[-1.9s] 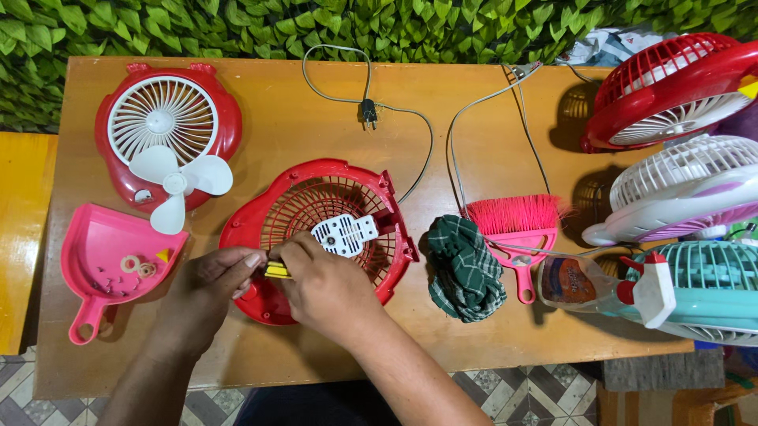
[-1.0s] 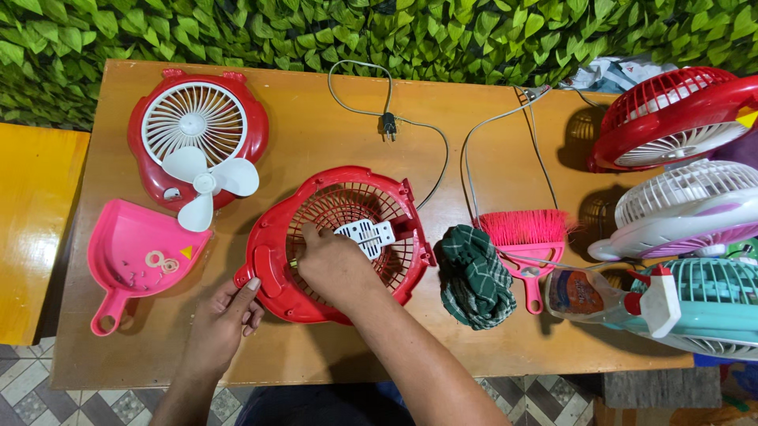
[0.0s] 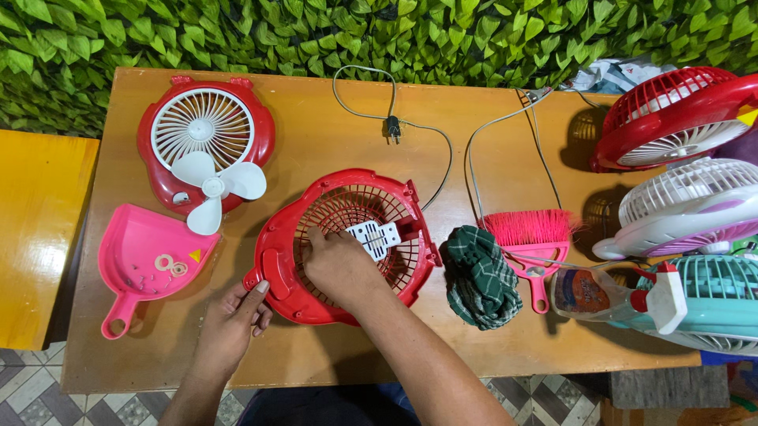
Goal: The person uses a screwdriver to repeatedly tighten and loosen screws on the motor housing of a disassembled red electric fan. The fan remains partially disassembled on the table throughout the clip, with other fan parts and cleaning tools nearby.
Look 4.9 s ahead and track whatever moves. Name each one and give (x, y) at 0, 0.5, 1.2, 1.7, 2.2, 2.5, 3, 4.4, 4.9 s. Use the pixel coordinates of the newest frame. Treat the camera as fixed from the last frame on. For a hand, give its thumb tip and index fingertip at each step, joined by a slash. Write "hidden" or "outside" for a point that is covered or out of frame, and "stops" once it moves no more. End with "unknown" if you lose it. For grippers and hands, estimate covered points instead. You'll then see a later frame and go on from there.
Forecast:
yellow and black screwdriver: hidden hidden hidden (335, 222) (363, 281) (355, 279) (347, 280) hidden hidden
right hand: (319, 265)/(322, 260) (325, 273)/(326, 266) (325, 267)/(322, 253) (325, 230)/(343, 222) (352, 285)/(355, 275) (344, 283)/(350, 270) (339, 287)/(347, 273) (321, 269)/(321, 255) (317, 267)/(322, 259)

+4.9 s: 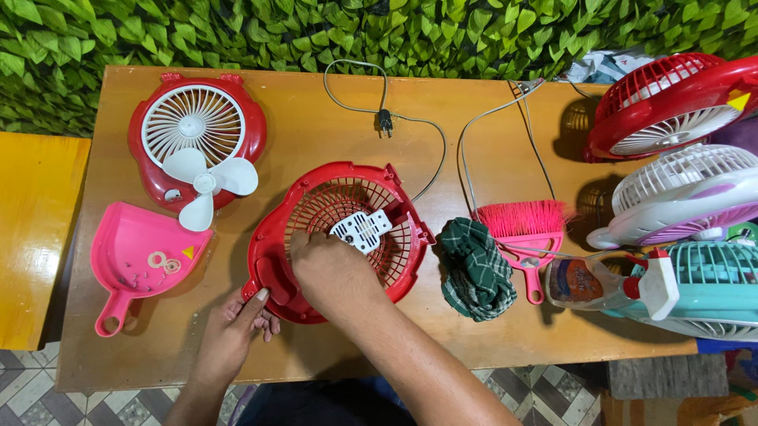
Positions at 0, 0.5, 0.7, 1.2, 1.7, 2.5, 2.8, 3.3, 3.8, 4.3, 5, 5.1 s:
left hand: (265, 292)/(276, 299) (266, 291)/(277, 296) (265, 291)/(276, 295) (264, 292)/(277, 297) (264, 293)/(275, 298) (264, 294)/(276, 299) (265, 295)/(276, 300) (266, 295)/(278, 301) (265, 295)/(278, 301) (264, 294)/(279, 299) (285, 279)/(263, 235) (294, 279)/(290, 225)
right hand: (309, 259)/(314, 251) (320, 268)/(321, 251) (320, 269)/(323, 251) (317, 279)/(315, 262) (316, 272)/(324, 267) (295, 250)/(316, 254) (330, 274)/(336, 270) (312, 278)/(318, 260) (318, 270)/(313, 254) (320, 278)/(312, 262) (338, 280)/(320, 253) (339, 280)/(320, 250)

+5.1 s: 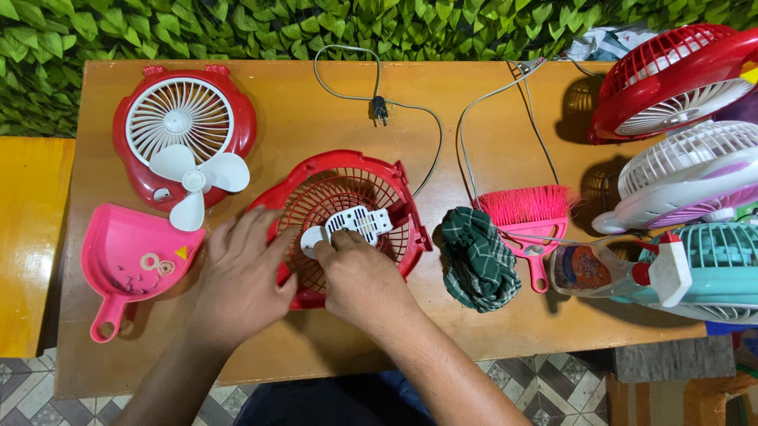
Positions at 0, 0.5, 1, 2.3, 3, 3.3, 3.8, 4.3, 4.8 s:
yellow and black screwdriver: hidden (332, 259) hidden (418, 261) (417, 263) (418, 263) (420, 260) stops
left hand: (291, 278)/(285, 223) (293, 259)/(302, 238) (305, 261)/(307, 258) (310, 269)/(312, 263) (312, 269)/(311, 263) (317, 266)/(310, 256) (325, 268)/(316, 253) (323, 268)/(316, 259) (322, 268)/(313, 262)
right hand: (338, 278)/(317, 248) (330, 266)/(331, 254) (445, 263)/(448, 255) (405, 261)/(405, 257) (404, 263)/(404, 258) (404, 264)/(404, 258) (405, 259)/(404, 255) stops

